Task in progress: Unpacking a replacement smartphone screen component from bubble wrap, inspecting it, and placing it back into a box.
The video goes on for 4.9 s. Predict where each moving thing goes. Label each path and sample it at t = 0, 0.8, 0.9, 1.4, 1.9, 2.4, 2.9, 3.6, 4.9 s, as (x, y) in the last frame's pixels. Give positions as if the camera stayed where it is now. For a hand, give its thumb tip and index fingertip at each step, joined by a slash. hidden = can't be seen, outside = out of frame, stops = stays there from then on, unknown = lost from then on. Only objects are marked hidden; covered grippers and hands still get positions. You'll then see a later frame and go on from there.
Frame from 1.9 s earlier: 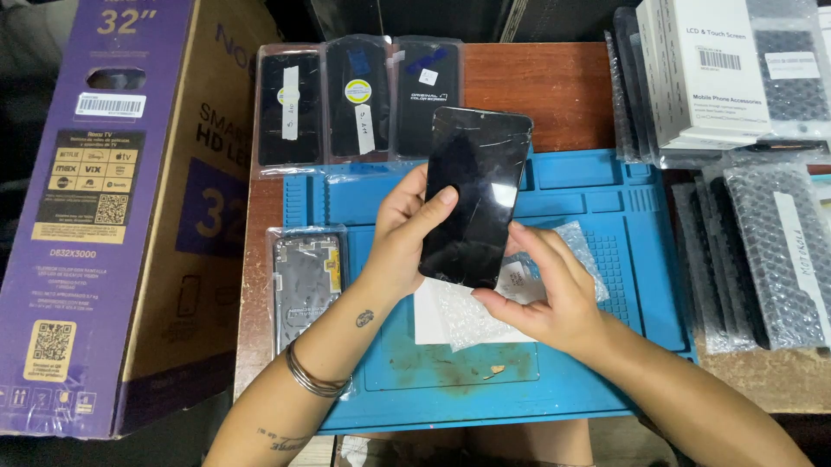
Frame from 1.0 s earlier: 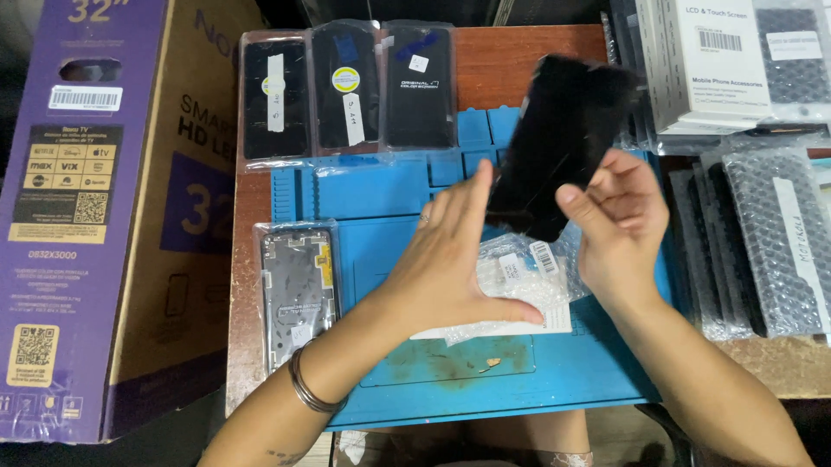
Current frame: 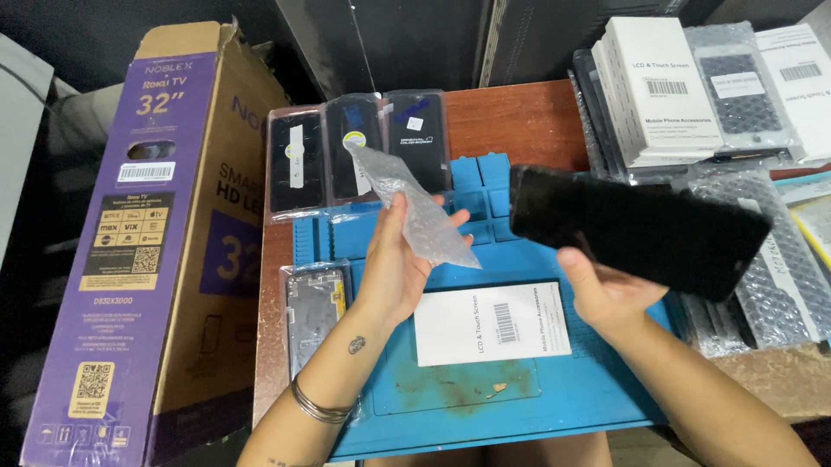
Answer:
cracked black phone screen: (636, 231) (622, 252) (641, 250) (665, 202) (635, 219) (563, 237) (536, 216) (516, 220) (458, 253)
bubble wrap pouch with two stickers: (415, 208) (438, 244) (459, 237) (455, 225) (450, 230) (435, 236) (430, 235) (431, 236) (432, 250)
left hand: (397, 196)/(412, 194) (479, 263)/(424, 198) (495, 281)/(424, 182) (455, 248)/(443, 191) (465, 252)/(439, 192) (475, 254)/(440, 195) (485, 252)/(433, 199) (478, 272)/(438, 193) (484, 255)/(463, 210)
right hand: (565, 247)/(644, 212) (563, 229)/(585, 279) (570, 231)/(584, 265) (622, 233)/(699, 192) (575, 251)/(629, 206) (512, 272)/(515, 249) (562, 222)/(555, 180) (559, 225)/(579, 182) (514, 272)/(495, 252)

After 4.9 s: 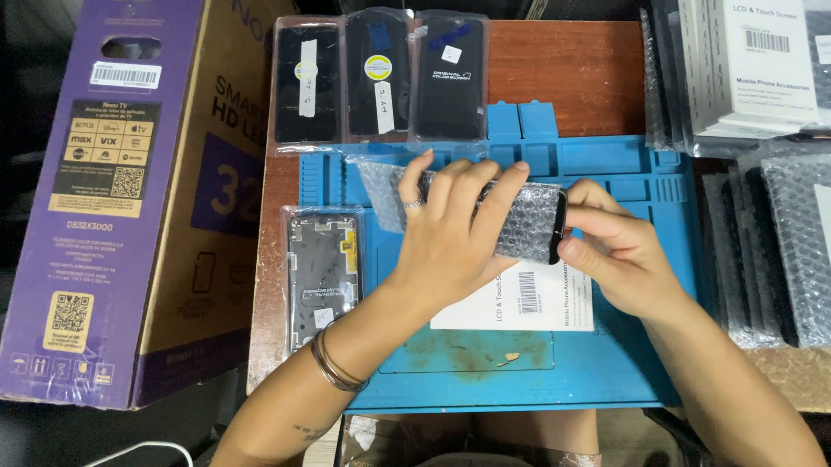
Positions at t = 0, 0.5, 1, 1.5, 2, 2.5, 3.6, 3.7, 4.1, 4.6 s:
cracked black phone screen: (500, 218) (500, 222) (502, 221) (505, 194) (502, 195) (516, 203) (570, 194) (572, 191) hidden hidden
bubble wrap pouch with two stickers: (474, 211) (475, 215) (485, 216) (506, 194) (502, 195) (517, 202) (574, 191) (573, 191) (355, 50) (292, 86)
left hand: (534, 225)/(519, 167) (516, 227)/(531, 183) (551, 242)/(537, 183) (494, 223)/(500, 145) (487, 224)/(502, 149) (551, 240)/(518, 164) (523, 232)/(490, 237) (521, 231)/(493, 237) (318, 103)/(341, 115) (261, 96)/(246, 88)
right hand: (562, 246)/(540, 221) (552, 249)/(550, 225) (549, 255)/(548, 223) (559, 241)/(572, 235) (570, 243)/(580, 235) (563, 227)/(577, 230) (651, 157)/(672, 159) (653, 154)/(674, 158) (645, 142)/(663, 134) (616, 150)/(641, 137)

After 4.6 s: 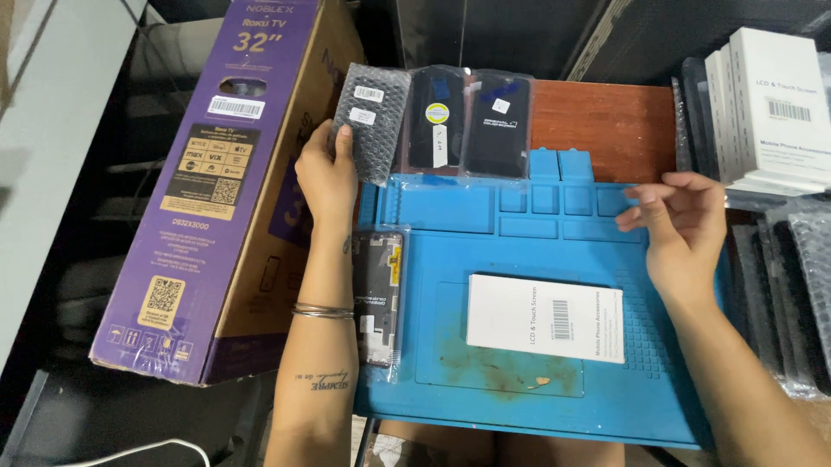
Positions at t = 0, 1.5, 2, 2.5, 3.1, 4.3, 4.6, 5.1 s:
white LCD screen box: (545, 318) (538, 319) (577, 253) (567, 240) (553, 240) (568, 231) (552, 230) (563, 236)
left hand: (344, 128)/(329, 121) (408, 160)/(360, 132) (522, 237)/(512, 223) (513, 235)/(501, 219) (503, 221)/(492, 204) (478, 204)/(486, 183) (467, 200)/(476, 179) (558, 319)/(553, 196)
right hand: (647, 193)/(669, 184) (570, 367)/(541, 277) (614, 271)/(677, 204) (630, 255)/(643, 236) (630, 266)/(630, 237) (650, 249)/(639, 232) (629, 261)/(629, 220) (630, 262)/(629, 233)

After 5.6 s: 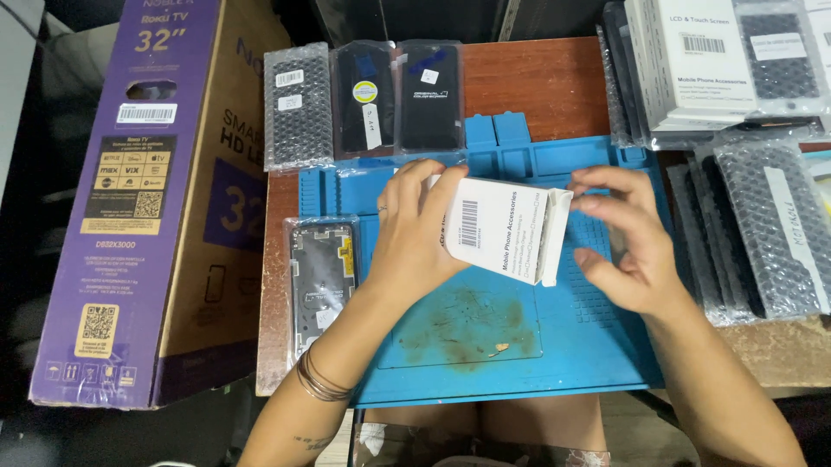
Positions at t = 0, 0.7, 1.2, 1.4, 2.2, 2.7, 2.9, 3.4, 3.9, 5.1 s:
white LCD screen box: (483, 226) (473, 221) (475, 226) (472, 224) (443, 204) (393, 227) stops
bubble wrap pouch with one label: hidden hidden hidden hidden (608, 180) (555, 189) (514, 196) (517, 193) (506, 200) (513, 280)
replacement screen with flex cable: hidden hidden hidden hidden (601, 181) (552, 190) (511, 195) (504, 192) (491, 199) (448, 210)
left hand: (481, 236)/(462, 174) (456, 223)/(464, 171) (446, 207)/(486, 186) (446, 208)/(484, 185) (452, 229)/(425, 168) (455, 217)/(461, 191) (419, 196)/(422, 182) (401, 192)/(406, 186) (414, 192)/(421, 189) (351, 185)/(368, 182)
right hand: (580, 244)/(582, 207) (553, 226)/(559, 221) (536, 236)/(541, 237) (533, 233)/(529, 235) (694, 168)/(707, 179) (660, 176)/(664, 188) (594, 208)/(605, 162) (586, 205)/(608, 192) (581, 209)/(609, 208) (547, 253)/(535, 208)

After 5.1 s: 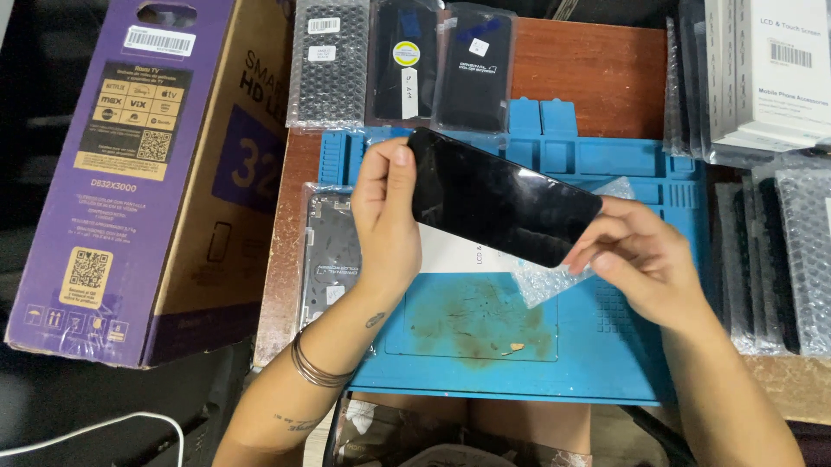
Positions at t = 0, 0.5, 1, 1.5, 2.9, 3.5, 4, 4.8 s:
replacement screen with flex cable: (500, 197) (558, 234) (549, 242) (546, 253) (553, 249) (550, 243) (554, 240) (545, 192)
left hand: (400, 154)/(417, 153) (506, 230)/(524, 196) (509, 244)/(529, 205) (521, 253)/(536, 225) (515, 248)/(532, 221) (522, 255)/(538, 219) (527, 260)/(536, 196) (548, 253)/(527, 212)
right hand: (597, 258)/(590, 208) (653, 229)/(638, 228) (600, 264)/(608, 211) (579, 239)/(605, 203) (667, 209)/(657, 211) (611, 219)/(621, 214) (619, 234)/(632, 193) (569, 270)/(581, 261)

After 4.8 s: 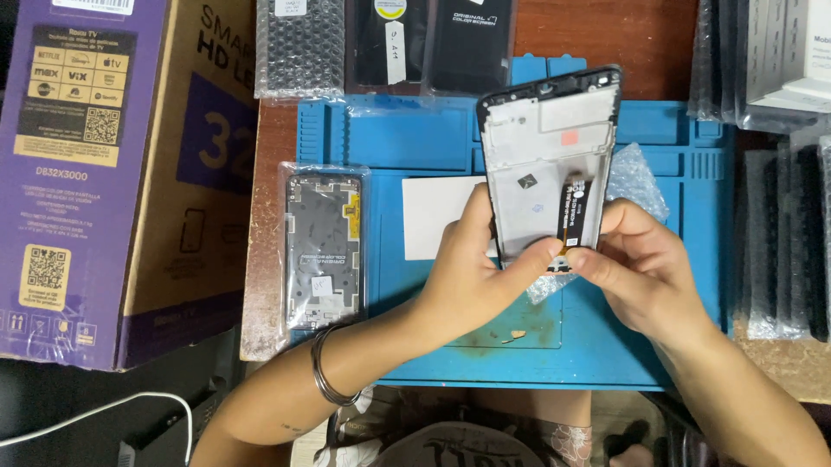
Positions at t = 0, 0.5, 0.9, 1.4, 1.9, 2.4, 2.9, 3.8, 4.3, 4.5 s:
replacement screen with flex cable: (548, 171) (530, 171) (539, 179) (539, 177) (539, 179) (523, 173) (532, 187) (522, 210) stops
left hand: (550, 245)/(527, 195) (542, 238)/(524, 188) (544, 245)/(527, 194) (544, 246)/(527, 195) (543, 248)/(526, 202) (533, 235)/(517, 182) (540, 238)/(512, 190) (534, 223)/(537, 213) (530, 218)/(530, 215) (530, 217)/(533, 197)
right hand: (573, 259)/(587, 249) (573, 276)/(567, 252) (573, 278)/(578, 260) (575, 275)/(576, 260) (573, 280)/(575, 262) (563, 271)/(562, 257) (532, 286)/(540, 271) (525, 296)/(524, 285) stops

